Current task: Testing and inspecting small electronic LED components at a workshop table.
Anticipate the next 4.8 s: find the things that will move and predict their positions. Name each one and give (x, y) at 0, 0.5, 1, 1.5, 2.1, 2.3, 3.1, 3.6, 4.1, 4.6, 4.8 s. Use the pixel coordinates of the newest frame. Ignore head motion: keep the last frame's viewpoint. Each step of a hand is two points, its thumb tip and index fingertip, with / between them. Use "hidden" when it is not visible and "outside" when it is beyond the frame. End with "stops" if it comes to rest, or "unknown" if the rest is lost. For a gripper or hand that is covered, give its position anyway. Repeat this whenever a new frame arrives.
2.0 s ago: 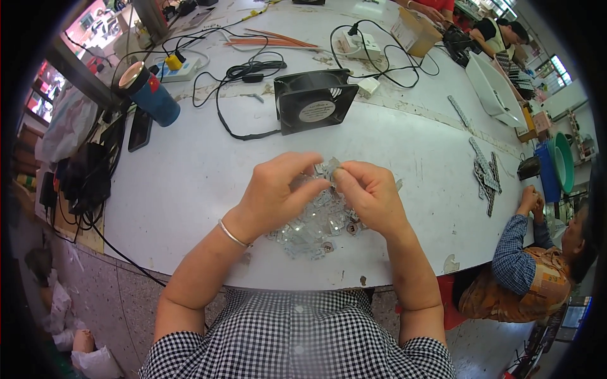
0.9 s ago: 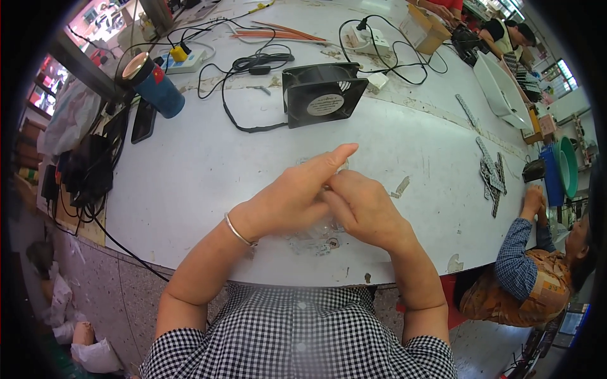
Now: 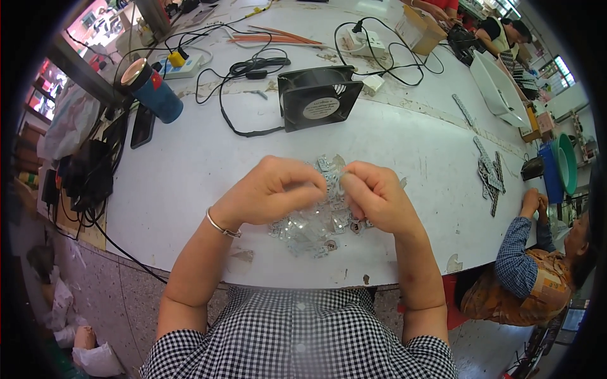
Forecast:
stack of small LED circuit boards: (341, 171) (336, 170) (336, 169) (334, 165) (314, 139) (311, 132) (320, 143) (323, 144) (317, 151) (314, 165) (311, 170)
left hand: (318, 202)/(322, 197) (319, 182)/(327, 165) (316, 181)/(323, 166) (314, 178)/(323, 163) (298, 149)/(304, 137) (293, 146)/(297, 135) (306, 159)/(308, 146) (309, 160)/(309, 150) (305, 159)/(303, 145) (302, 181)/(319, 120) (304, 186)/(327, 125)
right hand: (345, 179)/(337, 188) (344, 176)/(343, 179) (342, 174)/(342, 178) (340, 172)/(340, 174) (321, 143)/(326, 148) (316, 139)/(321, 144) (324, 143)/(324, 149) (327, 144)/(329, 153) (321, 155)/(321, 161) (321, 169)/(318, 169) (315, 175)/(314, 174)

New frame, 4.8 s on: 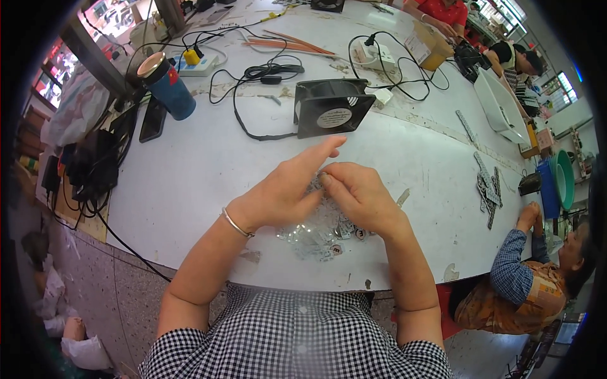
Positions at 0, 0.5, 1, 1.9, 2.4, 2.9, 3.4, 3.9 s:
stack of small LED circuit boards: (322, 177) (328, 177) (327, 175) (338, 162) (330, 164) (333, 160) stops
left hand: (315, 191)/(342, 135) (320, 190)/(340, 141) (315, 187)/(314, 178) (317, 172)/(326, 154) (311, 166)/(322, 154) (315, 169)/(323, 156) (315, 163)/(321, 151) (323, 170)/(323, 161)
right hand: (326, 182)/(324, 181) (331, 185)/(329, 183) (334, 181)/(329, 178) (339, 166)/(336, 167) (332, 169)/(329, 172) (336, 165)/(333, 168) (334, 160)/(331, 162) (338, 157)/(331, 161)

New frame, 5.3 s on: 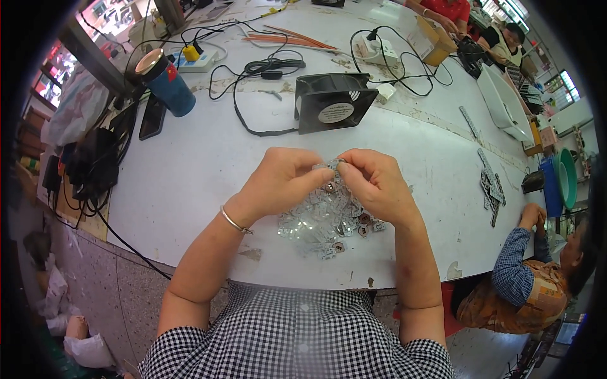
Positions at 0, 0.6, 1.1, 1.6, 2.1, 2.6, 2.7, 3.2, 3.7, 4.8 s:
stack of small LED circuit boards: (336, 164) (344, 156) (339, 156) (337, 154) (341, 152) (347, 152) (337, 160) (336, 165) (336, 160) (332, 150)
left hand: (323, 175)/(325, 162) (321, 161)/(330, 147) (320, 167)/(331, 152) (322, 163)/(329, 150) (324, 164)/(325, 153) (313, 171)/(338, 141) (312, 173)/(338, 135) (319, 176)/(336, 146) (319, 170)/(328, 154) (316, 157)/(320, 149)
right hand: (339, 167)/(337, 169) (344, 161)/(339, 163) (342, 161)/(336, 164) (341, 161)/(337, 164) (344, 156)/(337, 160) (352, 154)/(344, 155) (342, 161)/(335, 162) (337, 167)/(333, 170) (342, 163)/(337, 167) (336, 152)/(332, 155)

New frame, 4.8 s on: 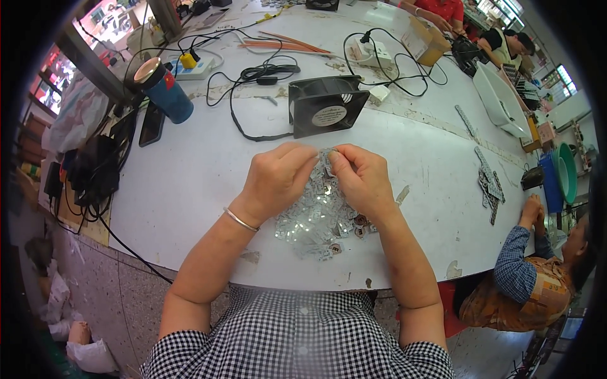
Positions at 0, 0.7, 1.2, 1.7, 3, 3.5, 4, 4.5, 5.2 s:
long silver LED circuit board strip: (466, 120) (466, 120) (463, 123) (450, 119) (344, 159) (337, 172) (330, 178) (331, 182) (347, 169)
left hand: (311, 160)/(314, 152) (320, 194)/(318, 189) (317, 186)/(319, 183) (320, 183)/(323, 175) (324, 178)/(329, 159) (317, 182)/(325, 173) (316, 193)/(322, 181) (324, 193)/(322, 183) (316, 187)/(320, 179)
right hand: (330, 155)/(327, 158) (412, 130)/(410, 130) (460, 116)/(460, 119) (450, 127)/(449, 131) (350, 160)/(345, 153) (349, 176)/(342, 168) (340, 184)/(335, 179) (338, 190)/(342, 193) (347, 175)/(339, 181)

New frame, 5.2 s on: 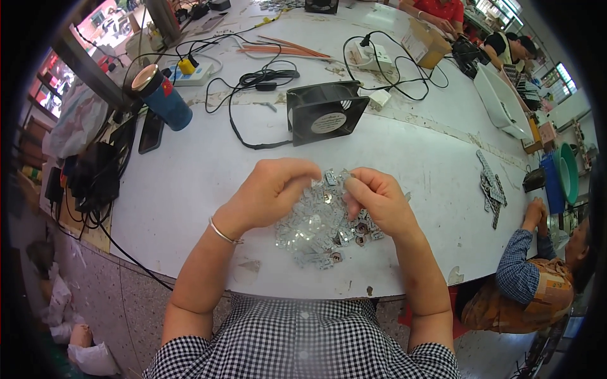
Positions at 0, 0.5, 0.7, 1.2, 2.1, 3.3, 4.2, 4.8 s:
long silver LED circuit board strip: (346, 177) (339, 181) (339, 181) (338, 180) (337, 184) (339, 190) (342, 182) (341, 180)
left hand: (315, 195)/(319, 186) (322, 192)/(331, 175) (321, 194)/(330, 177) (319, 189)/(326, 177) (326, 195)/(327, 185) (324, 208)/(328, 184) (321, 192)/(332, 176) (322, 189)/(330, 176)
right hand: (347, 182)/(339, 188) (344, 190)/(337, 187) (343, 190)/(338, 187) (343, 189)/(339, 186) (349, 188)/(344, 183) (344, 197)/(342, 193) (345, 189)/(338, 186) (346, 189)/(339, 186)

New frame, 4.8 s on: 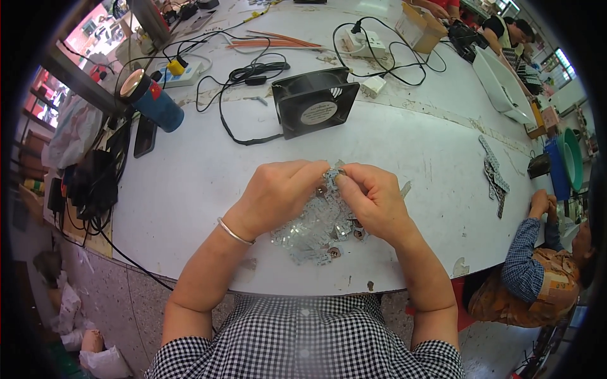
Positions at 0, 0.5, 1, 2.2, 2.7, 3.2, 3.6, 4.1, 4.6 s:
long silver LED circuit board strip: (336, 172) (323, 155) (332, 156) (339, 169) (341, 188) (332, 197) (342, 193) (341, 170) (331, 166)
left hand: (316, 182)/(323, 169) (305, 163)/(311, 149) (314, 173)/(318, 158) (323, 182)/(324, 169) (328, 195)/(330, 181) (334, 215)/(350, 160) (325, 214)/(332, 192) (310, 180)/(317, 166) (310, 176)/(316, 162)
right hand: (342, 181)/(334, 178) (328, 159)/(326, 156) (337, 155)/(329, 163) (343, 171)/(335, 176) (349, 194)/(341, 192) (341, 206)/(337, 202) (345, 199)/(345, 197) (345, 174)/(339, 182) (336, 173)/(334, 172)

